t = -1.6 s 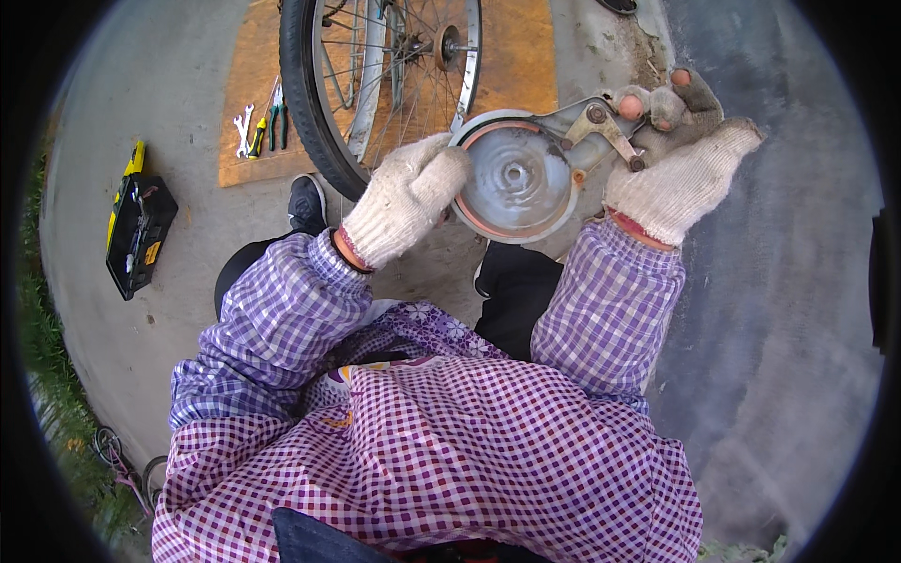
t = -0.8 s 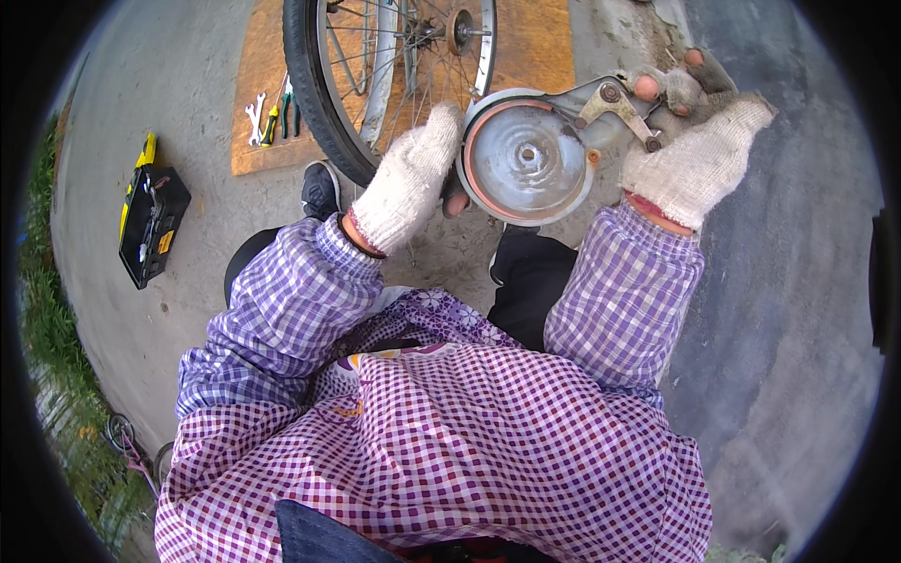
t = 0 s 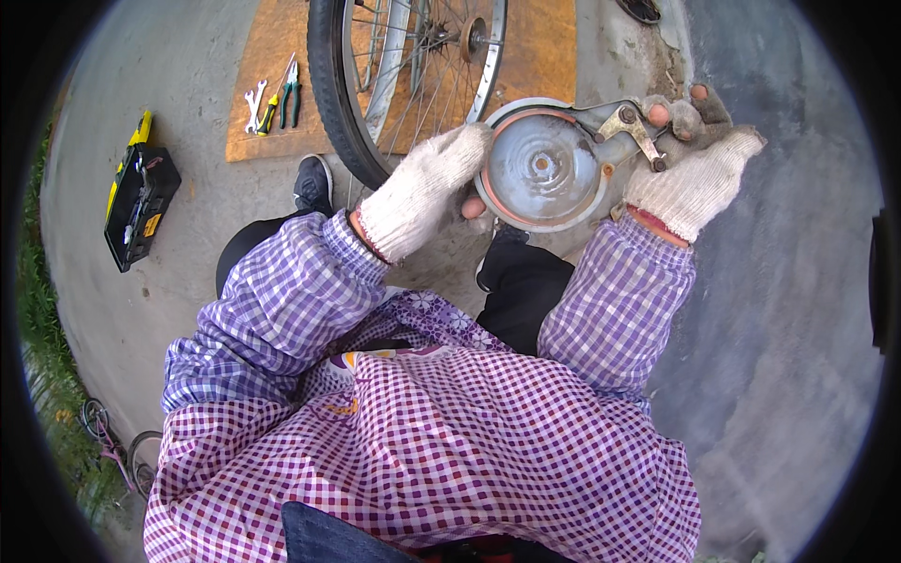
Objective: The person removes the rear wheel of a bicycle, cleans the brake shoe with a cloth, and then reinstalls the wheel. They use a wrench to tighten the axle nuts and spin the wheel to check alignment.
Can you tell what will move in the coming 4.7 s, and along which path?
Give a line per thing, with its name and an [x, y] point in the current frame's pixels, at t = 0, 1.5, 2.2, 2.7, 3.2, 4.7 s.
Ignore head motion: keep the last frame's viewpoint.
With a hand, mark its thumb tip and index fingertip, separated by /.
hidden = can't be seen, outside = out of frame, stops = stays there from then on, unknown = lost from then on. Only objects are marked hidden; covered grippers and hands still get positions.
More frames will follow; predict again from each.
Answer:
round metal band brake assembly: [550, 159] [569, 159] [573, 162] [584, 174] [582, 183] [588, 161]
left hand: [483, 127]/[505, 155] [515, 136]/[510, 157] [521, 146]/[520, 175] [559, 186]/[541, 187] [565, 207]/[540, 191] [533, 171]/[526, 163]
right hand: [754, 144]/[692, 93] [769, 148]/[702, 92] [747, 129]/[679, 82] [718, 140]/[662, 94] [708, 150]/[658, 107] [743, 168]/[695, 114]

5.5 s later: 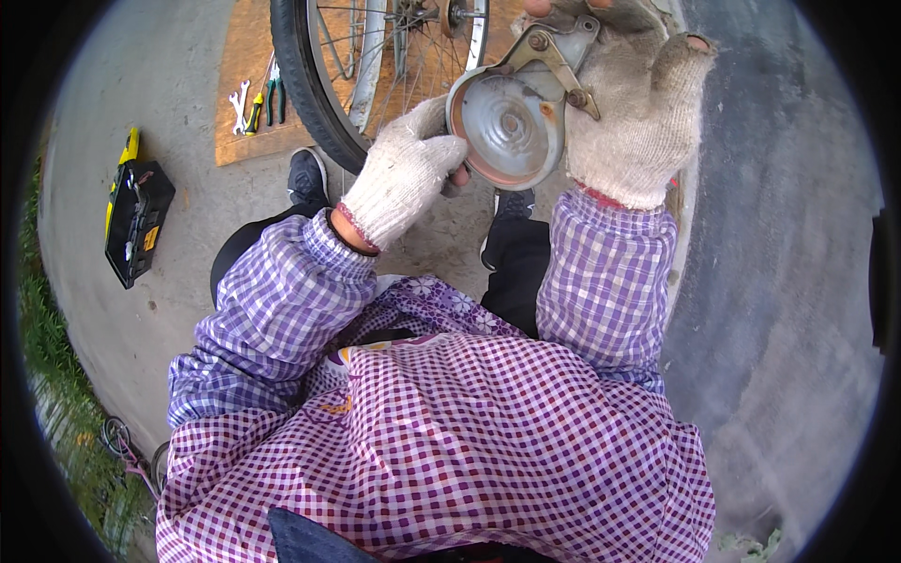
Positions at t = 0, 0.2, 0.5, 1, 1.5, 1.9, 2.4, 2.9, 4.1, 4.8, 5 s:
round metal band brake assembly: [517, 117] [509, 119] [502, 125] [496, 131] [493, 133] [495, 136] [503, 138] [504, 140] [479, 156] [486, 159] [485, 161]
left hand: [466, 141]/[469, 122] [461, 141]/[467, 121] [455, 146]/[459, 123] [447, 153]/[458, 132] [446, 156]/[453, 134] [444, 155]/[454, 143] [445, 155]/[459, 171] [445, 152]/[460, 174] [446, 164]/[447, 172] [428, 177]/[446, 182] [433, 178]/[449, 166]
right hand: [720, 56]/[599, 1] [697, 44]/outside [610, 7]/outside [569, 4]/[549, 1] [564, 16]/[548, 1] [577, 14]/[557, 12] [585, 16]/[568, 23] [589, 17]/[563, 27] [520, 24]/[524, 20] [535, 50]/[532, 29] [540, 68]/[530, 26]

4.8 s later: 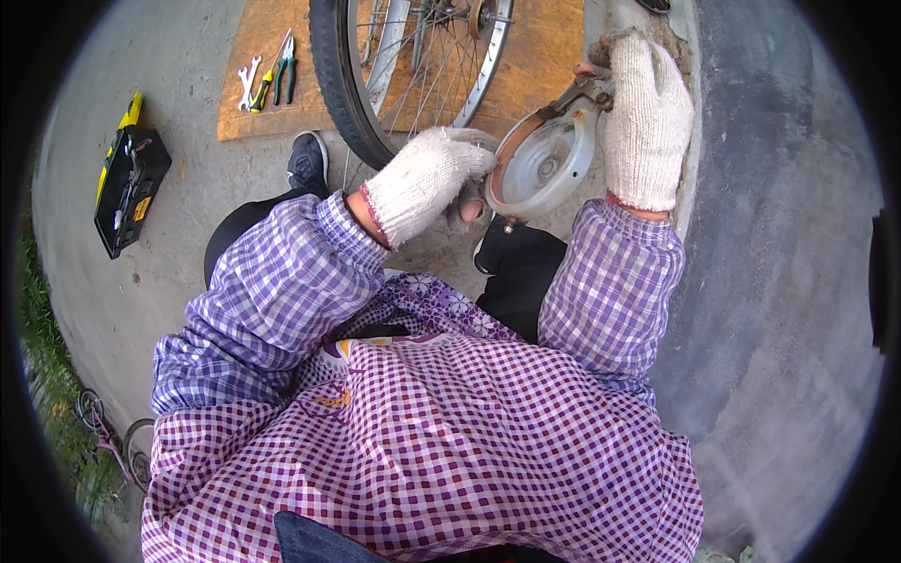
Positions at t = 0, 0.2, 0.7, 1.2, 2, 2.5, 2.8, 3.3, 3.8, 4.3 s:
left hand: [481, 166]/[496, 174] [486, 168]/[497, 159] [482, 168]/[490, 162] [483, 153]/[477, 144] [490, 153]/[497, 146] [497, 159]/[502, 173] [492, 160]/[497, 180] [499, 168]/[493, 174] [497, 169]/[490, 175] [498, 144]/[493, 157]
right hand: [612, 62]/[607, 41] [608, 79]/[607, 38] [612, 58]/[599, 46] [577, 80]/[591, 46] [618, 66]/[612, 41] [600, 55]/[602, 53] [603, 50]/[593, 53] [602, 55]/[596, 56] [597, 54]/[588, 56] [621, 14]/[600, 22]

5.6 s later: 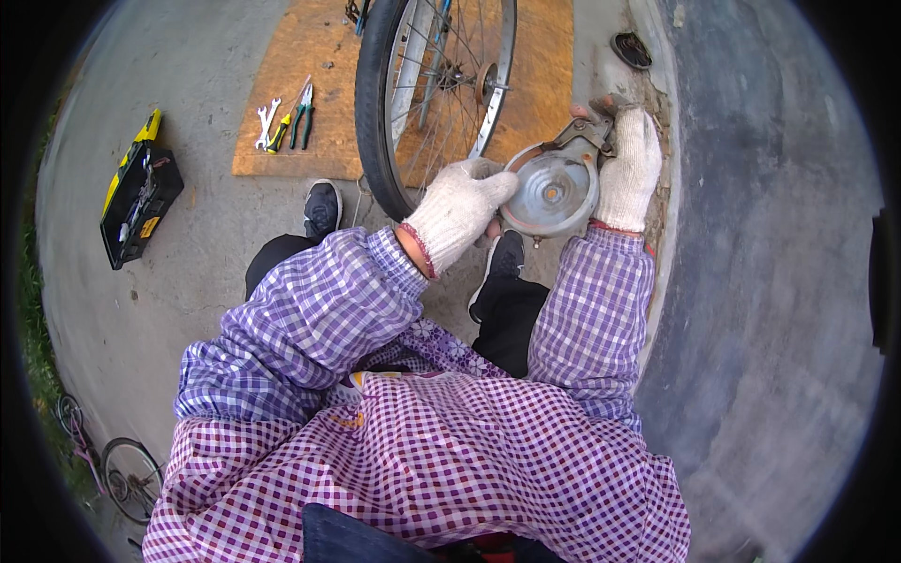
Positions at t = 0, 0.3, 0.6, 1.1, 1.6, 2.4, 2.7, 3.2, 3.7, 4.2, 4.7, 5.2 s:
round metal band brake assembly: [556, 184] [547, 195] [554, 209] [561, 208] [571, 214] [579, 220] [576, 220] [572, 220] [562, 208] [550, 207] [537, 202] [544, 208]
left hand: [514, 179]/[508, 187] [497, 186]/[491, 188] [505, 198]/[494, 196] [513, 196]/[506, 195] [525, 203]/[516, 203] [535, 210]/[510, 192] [532, 208]/[507, 191] [537, 210]/[512, 193] [524, 197]/[495, 176] [513, 197]/[488, 186] [494, 193]/[474, 185] [508, 197]/[482, 179]
right hand: [632, 108]/[608, 99] [641, 112]/[610, 101] [654, 120]/[621, 106] [657, 128]/[628, 109] [687, 144]/[635, 114] [723, 162]/[666, 123] [729, 167]/[666, 123] [730, 173]/[669, 130] [711, 154]/[652, 121] [683, 139]/[629, 115] [650, 127]/[612, 108] [684, 145]/[635, 120]

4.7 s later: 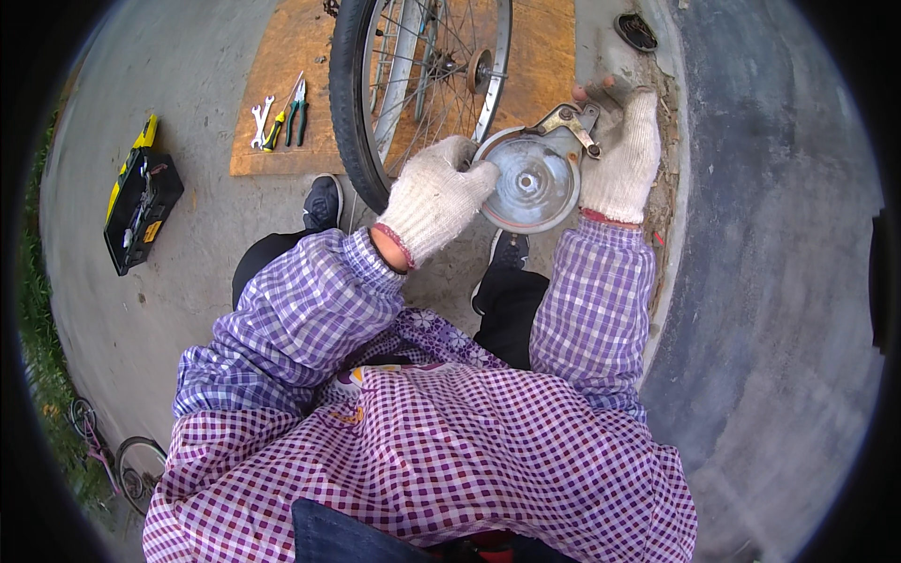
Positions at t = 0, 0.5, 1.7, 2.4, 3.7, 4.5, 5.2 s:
left hand: [488, 167]/[469, 162] [502, 171]/[477, 156] [505, 173]/[476, 155] [492, 167]/[470, 165] [501, 191]/[475, 173] stops
right hand: [647, 96]/[608, 80] [684, 117]/[633, 94] [671, 115]/[629, 98] [633, 100]/[605, 88] [648, 114]/[623, 109] [640, 107]/[616, 101] [635, 106]/[609, 101]

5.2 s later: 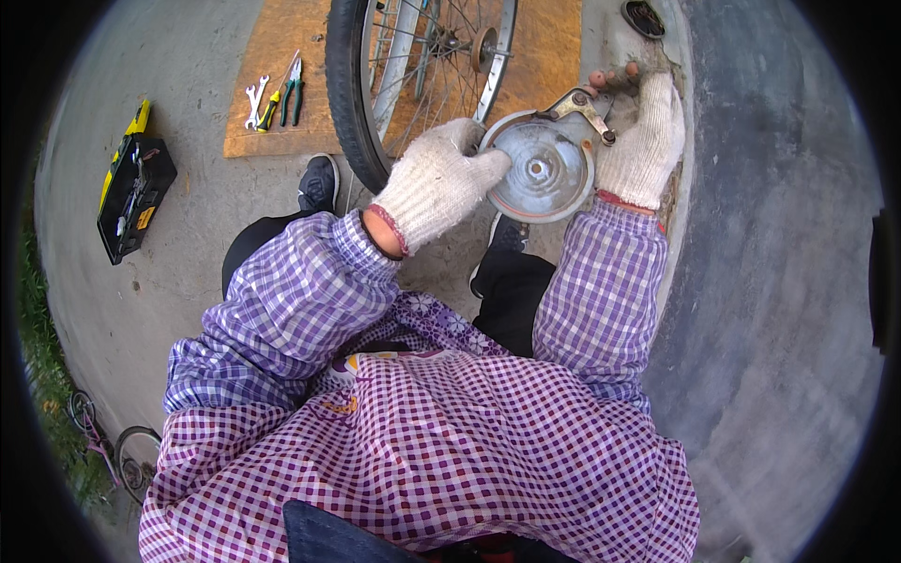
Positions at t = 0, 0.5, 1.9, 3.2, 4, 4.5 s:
round metal band brake assembly: [543, 162] [544, 164] [545, 164] [530, 132] [513, 107] [521, 129]
left hand: [505, 160]/[471, 143] [506, 160]/[472, 143] [507, 158]/[478, 144] [483, 132]/[482, 141] [478, 115]/[481, 142] [484, 137]/[484, 162]
right hand: [660, 74]/[628, 68] [658, 79]/[626, 74] [664, 83]/[635, 72] [618, 71]/[571, 66] [548, 134]/[517, 71] [555, 160]/[519, 92]

